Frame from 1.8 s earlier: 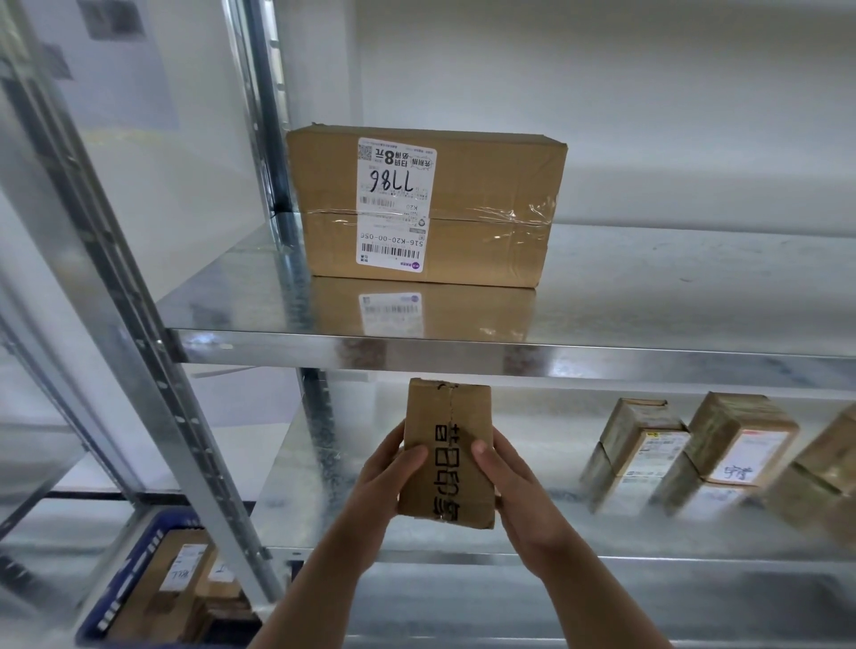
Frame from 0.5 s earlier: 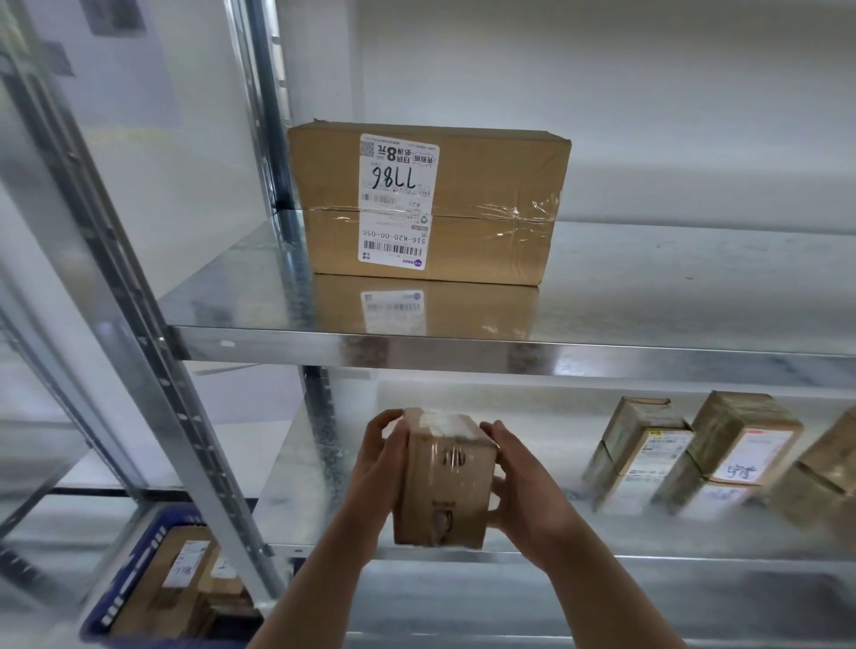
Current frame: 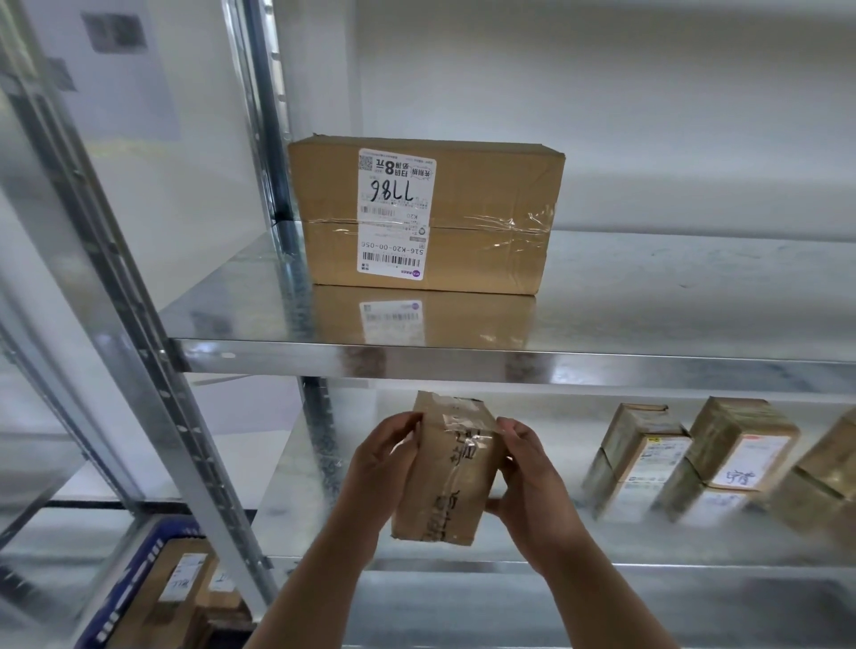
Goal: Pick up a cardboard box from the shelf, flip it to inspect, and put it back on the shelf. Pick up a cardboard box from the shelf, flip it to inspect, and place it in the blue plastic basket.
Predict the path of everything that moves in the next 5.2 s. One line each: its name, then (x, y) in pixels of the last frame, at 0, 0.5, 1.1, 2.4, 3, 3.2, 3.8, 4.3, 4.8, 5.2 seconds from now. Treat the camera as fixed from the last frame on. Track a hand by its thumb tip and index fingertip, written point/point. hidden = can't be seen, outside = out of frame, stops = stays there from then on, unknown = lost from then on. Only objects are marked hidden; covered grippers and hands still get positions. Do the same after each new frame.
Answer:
small cardboard box with black printed characters: (448, 468) (468, 452) (472, 464) (461, 446) (420, 444) stops
small taped cardboard box with printed label: (645, 444) (645, 444) (645, 444) (645, 444) (645, 444) (645, 444) (645, 444) (645, 444) (662, 473) (702, 499)
left hand: (415, 427)/(434, 420) (450, 455)/(441, 404) (467, 476)/(442, 411) (432, 460)/(436, 417) (395, 466)/(388, 425) (400, 470)/(390, 428) (568, 487)/(588, 471) (632, 463)/(601, 433) (642, 468)/(636, 442) (696, 497)/(668, 459)
right hand: (502, 428)/(483, 430) (488, 448)/(476, 409) (491, 470)/(480, 416) (491, 463)/(481, 414) (448, 467)/(453, 424) (439, 471)/(454, 426) (639, 487)/(636, 463) (694, 469)/(693, 434) (696, 455)/(681, 441) (738, 482)/(726, 466)

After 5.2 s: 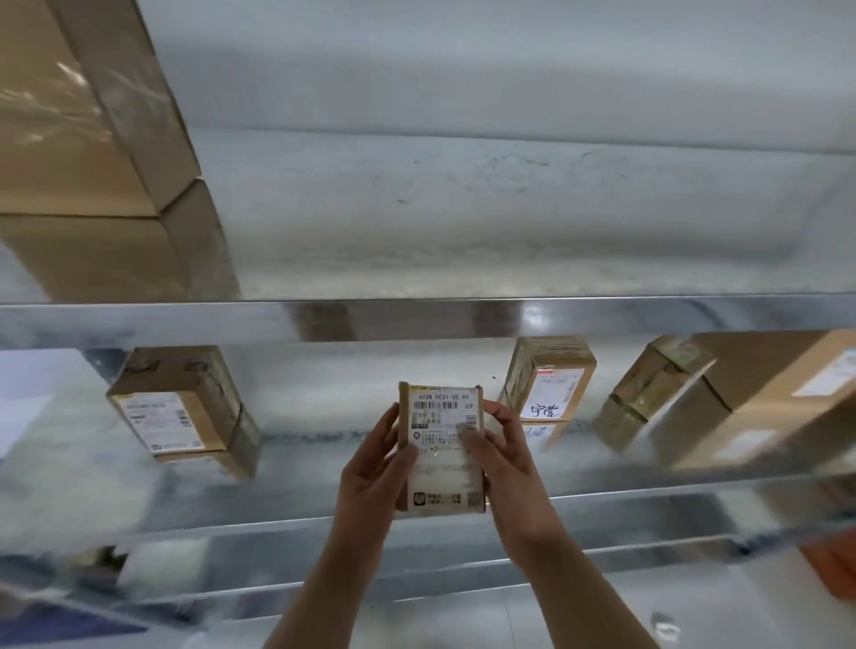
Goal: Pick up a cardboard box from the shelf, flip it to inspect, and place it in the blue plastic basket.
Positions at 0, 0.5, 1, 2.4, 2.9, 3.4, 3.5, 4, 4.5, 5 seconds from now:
small taped cardboard box with printed label: (441, 448) (453, 422) (431, 419) (438, 401) (440, 410) (444, 397) (444, 397) (439, 402) (446, 413) (449, 416)
left hand: (415, 452)/(408, 408) (420, 426)/(413, 385) (385, 414)/(400, 386) (416, 402)/(403, 380) (384, 408)/(397, 385) (413, 403)/(403, 373) (411, 402)/(400, 372) (410, 406)/(398, 384) (407, 417)/(412, 396) (424, 420)/(415, 401)
right hand: (464, 432)/(470, 412) (487, 412)/(483, 386) (473, 413)/(457, 383) (475, 401)/(462, 368) (487, 396)/(467, 380) (481, 391)/(469, 358) (481, 390)/(469, 357) (477, 397)/(465, 374) (481, 402)/(462, 387) (482, 404)/(465, 383)

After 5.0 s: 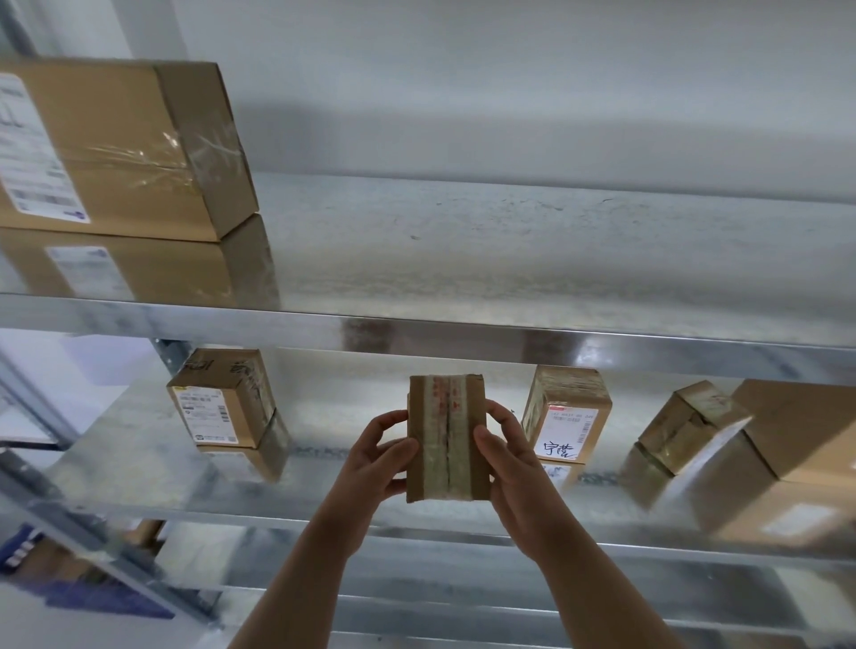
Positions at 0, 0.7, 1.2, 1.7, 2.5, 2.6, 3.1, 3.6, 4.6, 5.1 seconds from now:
left hand: (417, 434)/(417, 418) (431, 463)/(423, 396) (425, 424)/(418, 382) (423, 426)/(429, 396) (435, 466)/(406, 390) (431, 479)/(412, 391) (427, 424)/(415, 384) (419, 431)/(414, 388) (448, 449)/(422, 412) (414, 425)/(409, 394)
right hand: (474, 426)/(465, 406) (481, 418)/(461, 392) (483, 424)/(469, 393) (478, 425)/(455, 404) (489, 436)/(473, 397) (496, 423)/(476, 403) (478, 438)/(476, 418) (491, 423)/(478, 414) (464, 447)/(469, 396) (480, 423)/(467, 412)

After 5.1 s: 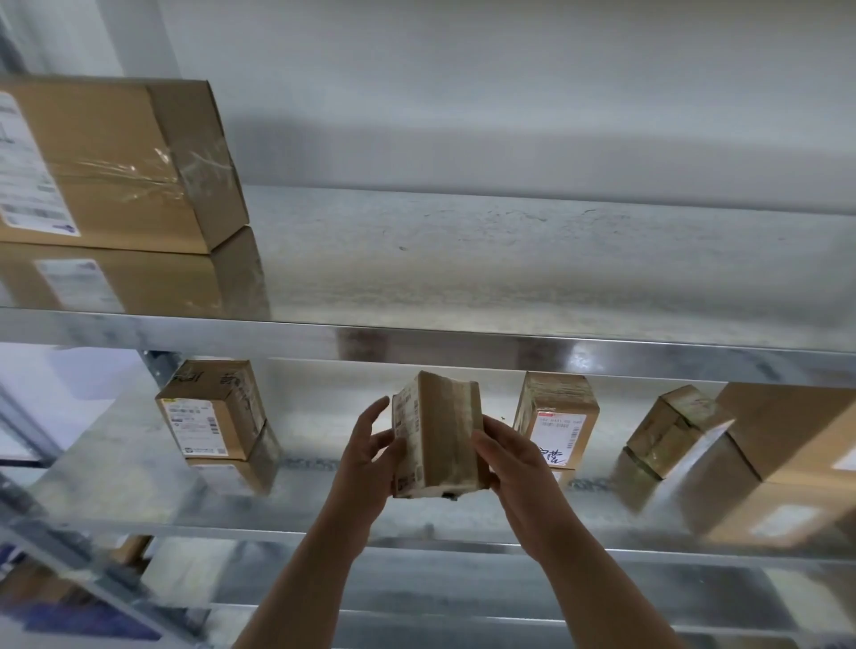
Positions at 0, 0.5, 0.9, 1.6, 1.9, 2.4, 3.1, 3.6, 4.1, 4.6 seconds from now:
small taped cardboard box with printed label: (439, 435) (445, 443) (441, 427) (444, 436) (441, 425) (446, 438) (445, 443) (450, 447) (458, 456) (442, 443)
left hand: (404, 433)/(400, 402) (439, 445)/(418, 408) (412, 427)/(412, 402) (441, 450)/(412, 405) (423, 428)/(417, 402) (437, 441)/(419, 410) (418, 420)/(440, 438) (425, 431)/(425, 435) (445, 474)/(436, 423) (397, 410)/(434, 445)
right hand: (469, 430)/(456, 419) (453, 450)/(461, 403) (464, 436)/(481, 393) (453, 452)/(470, 393) (460, 429)/(463, 405) (457, 446)/(469, 388) (461, 432)/(459, 421) (483, 431)/(466, 419) (464, 457)/(460, 421) (467, 443)/(453, 416)

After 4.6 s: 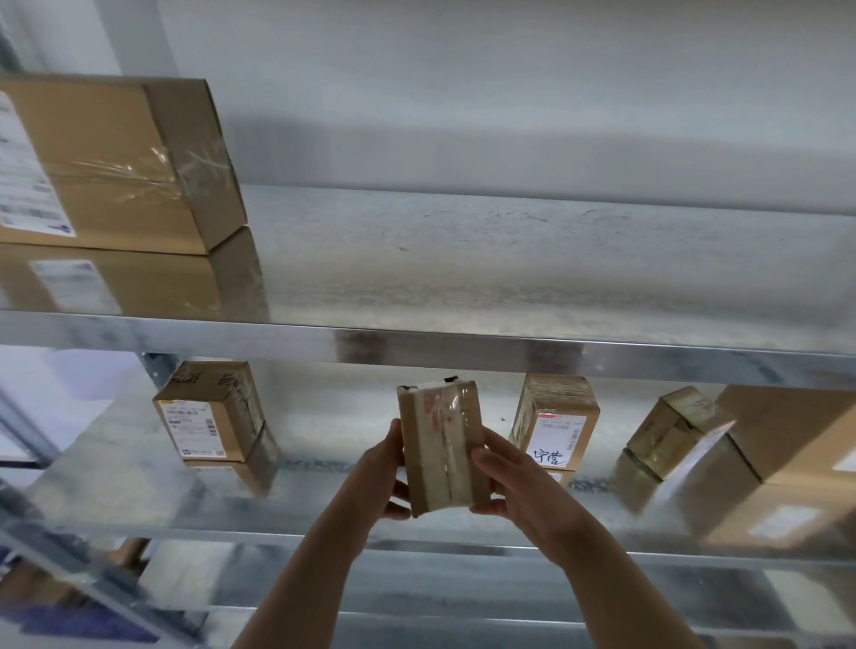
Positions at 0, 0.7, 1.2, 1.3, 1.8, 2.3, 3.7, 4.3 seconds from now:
small taped cardboard box with printed label: (443, 446) (451, 424) (458, 433) (458, 431) (454, 437) (465, 433) outside outside
left hand: (397, 412)/(434, 447) (443, 439)/(426, 394) (457, 458)/(433, 402) (458, 457)/(423, 390) (438, 444)/(422, 418) (446, 460)/(434, 402) outside outside
right hand: (468, 446)/(453, 418) (469, 434)/(461, 435) (469, 449)/(471, 433) (465, 445)/(469, 428) (467, 439)/(475, 387) (483, 446)/(478, 401) outside outside

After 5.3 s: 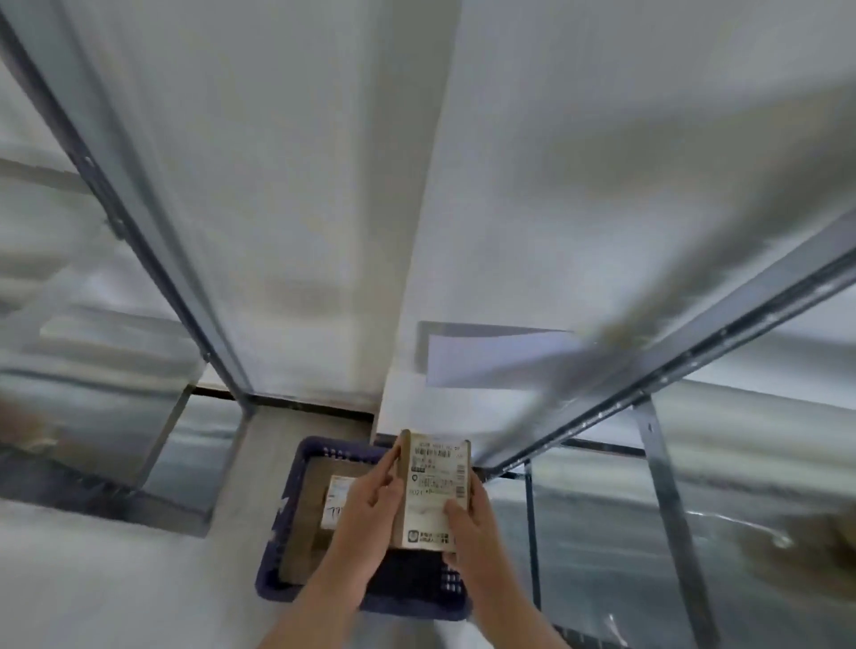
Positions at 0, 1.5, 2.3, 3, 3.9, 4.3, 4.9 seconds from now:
small taped cardboard box with printed label: (433, 491) (450, 499) outside hidden hidden hidden hidden
left hand: (398, 477)/(404, 443) (441, 484)/(447, 482) outside unknown
right hand: (446, 507)/(446, 474) (467, 503)/(468, 494) outside unknown

